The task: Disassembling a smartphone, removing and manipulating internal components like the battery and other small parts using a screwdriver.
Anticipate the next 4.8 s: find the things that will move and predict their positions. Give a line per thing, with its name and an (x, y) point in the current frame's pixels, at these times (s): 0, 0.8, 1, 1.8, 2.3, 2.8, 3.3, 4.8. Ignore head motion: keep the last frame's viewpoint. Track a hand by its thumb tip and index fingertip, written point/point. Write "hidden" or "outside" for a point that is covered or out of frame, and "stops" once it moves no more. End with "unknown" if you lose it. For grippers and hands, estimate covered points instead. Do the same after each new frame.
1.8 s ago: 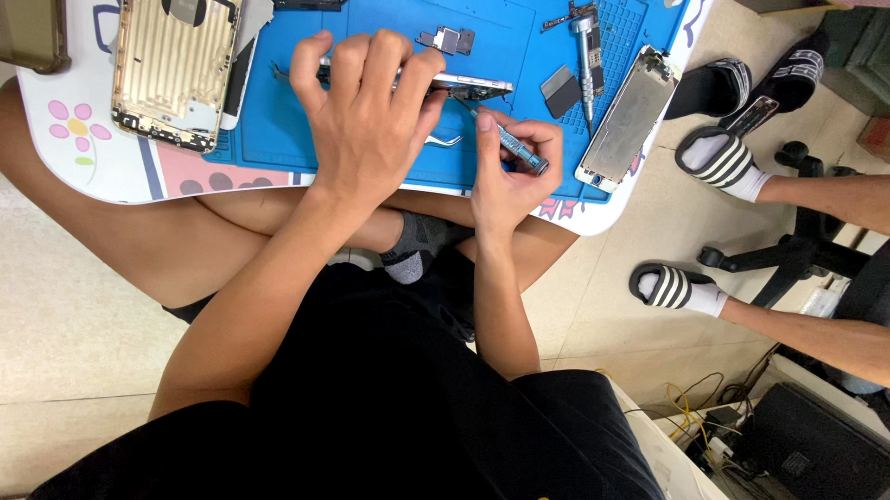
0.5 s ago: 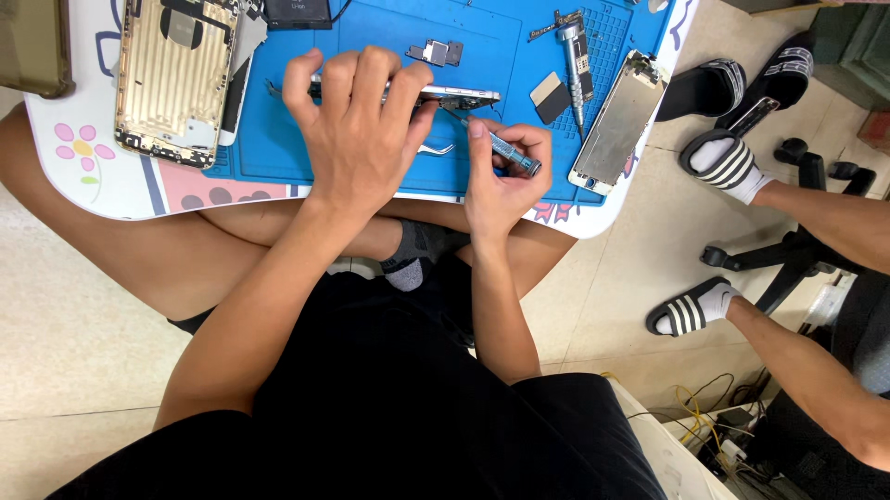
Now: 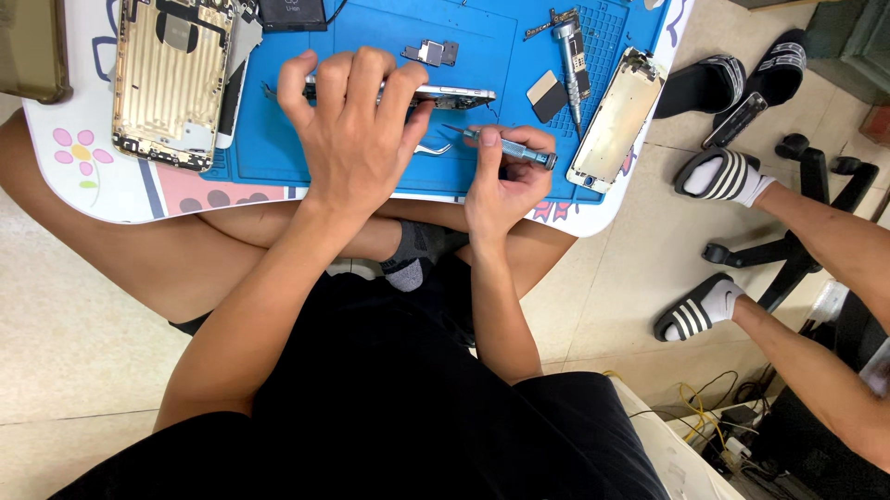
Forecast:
light blue precision screwdriver: (510, 147) (511, 147) (498, 154) (490, 158) (491, 153) (491, 144) (488, 125) (462, 97)
left hand: (412, 79)/(413, 79) (412, 76)/(414, 82) (407, 76)/(414, 81) (407, 79)/(413, 79) (406, 75)/(412, 78) (406, 79)/(411, 79) (394, 79)/(411, 73) (409, 90)/(410, 61)
right hand: (491, 128)/(505, 137) (490, 129)/(494, 128) (474, 133)/(480, 130) (466, 131)/(469, 132) (467, 130)/(471, 126) (465, 124)/(470, 120) (453, 106)/(509, 97) (480, 97)/(494, 84)

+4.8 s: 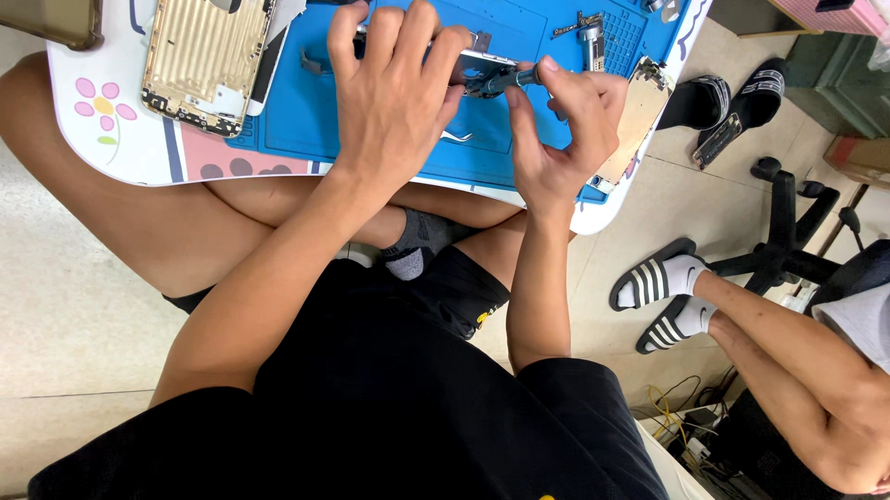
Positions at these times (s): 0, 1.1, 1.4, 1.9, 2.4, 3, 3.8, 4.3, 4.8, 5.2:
light blue precision screwdriver: (503, 82) (502, 90) (505, 88) (510, 98) (509, 96) (511, 100) (509, 98) (510, 96) stops
right hand: (518, 85)/(540, 70) (502, 92)/(525, 84) (504, 92)/(524, 92) (498, 92)/(533, 99) (493, 96)/(531, 97) (501, 97)/(534, 103) (495, 92)/(532, 96) (501, 98)/(528, 95) (500, 97)/(538, 100) (497, 87)/(532, 88)

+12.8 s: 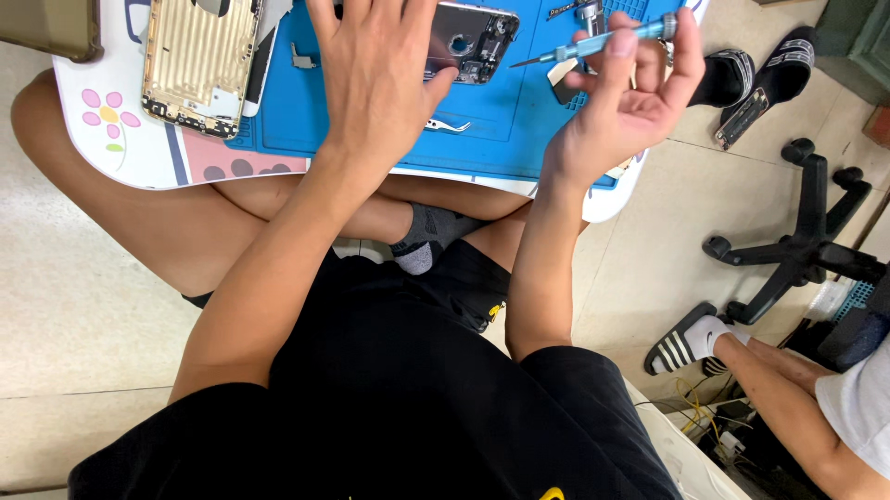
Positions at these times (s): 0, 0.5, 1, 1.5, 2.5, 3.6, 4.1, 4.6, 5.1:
opened silver smartphone chassis: (417, 37) (419, 69) (420, 68) (420, 67) (419, 65) stops
light blue precision screwdriver: (598, 43) outside outside outside outside (580, 118) (581, 125) stops
left hand: (454, 58)/outside (444, 49)/(443, 52) (442, 46)/(443, 51) (449, 48)/(446, 48) (442, 47)/(447, 41) (460, 55)/(452, 31) stops
right hand: (624, 40)/(682, 21) outside outside outside outside (610, 127)/(631, 126) (608, 131)/(629, 127) (615, 134)/(634, 130) (617, 133)/(635, 131)

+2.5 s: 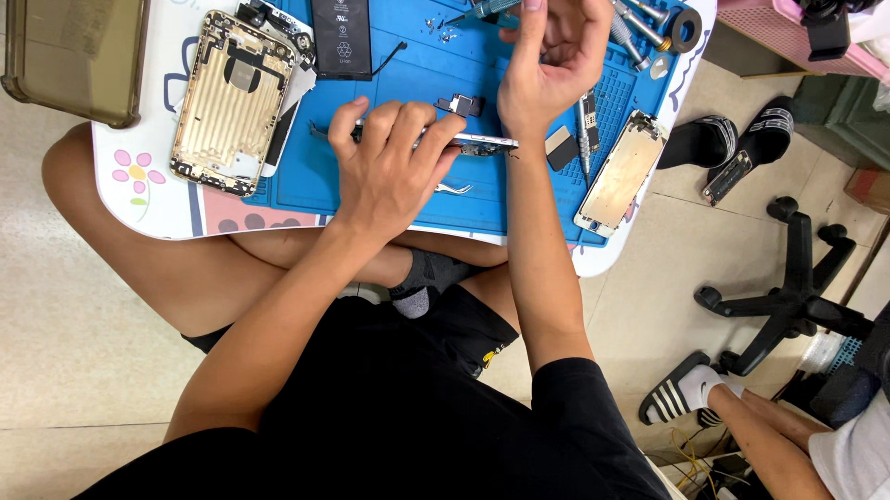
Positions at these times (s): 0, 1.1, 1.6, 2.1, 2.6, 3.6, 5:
light blue precision screwdriver: (492, 7) (570, 188) (571, 193) (573, 195) (573, 195) (572, 192) (518, 155)
right hand: (538, 8)/outside (598, 198)/(617, 197) (596, 200)/(615, 197) (602, 203)/(620, 200) (604, 203)/(621, 201) (602, 198)/(620, 192) (543, 161)/(568, 151)

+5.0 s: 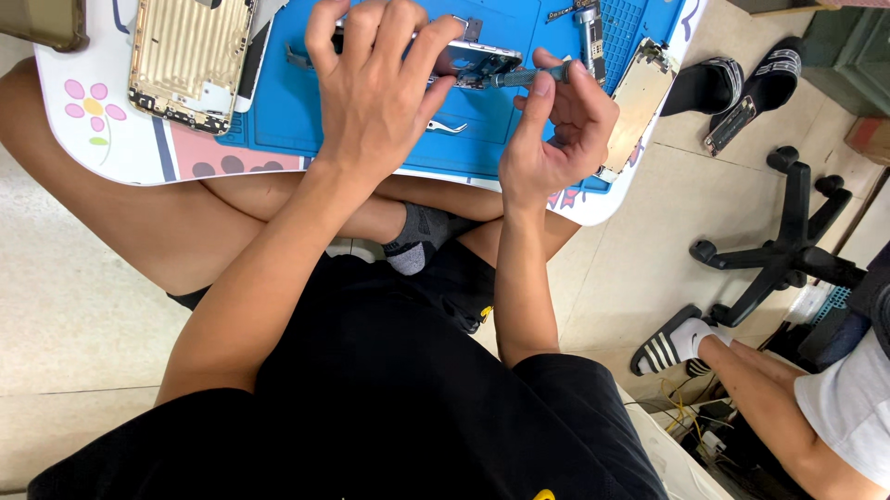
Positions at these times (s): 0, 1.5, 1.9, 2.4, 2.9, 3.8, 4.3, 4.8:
left hand: (445, 59)/(449, 33) (446, 64)/(451, 12) (448, 61)/(454, 2) (449, 59)/(455, 1) (448, 59)/outside (452, 61)/outside (449, 60)/outside (450, 66)/(446, 19)
right hand: (547, 84)/(576, 70) (538, 73)/(569, 56) (537, 72)/(565, 57) stops

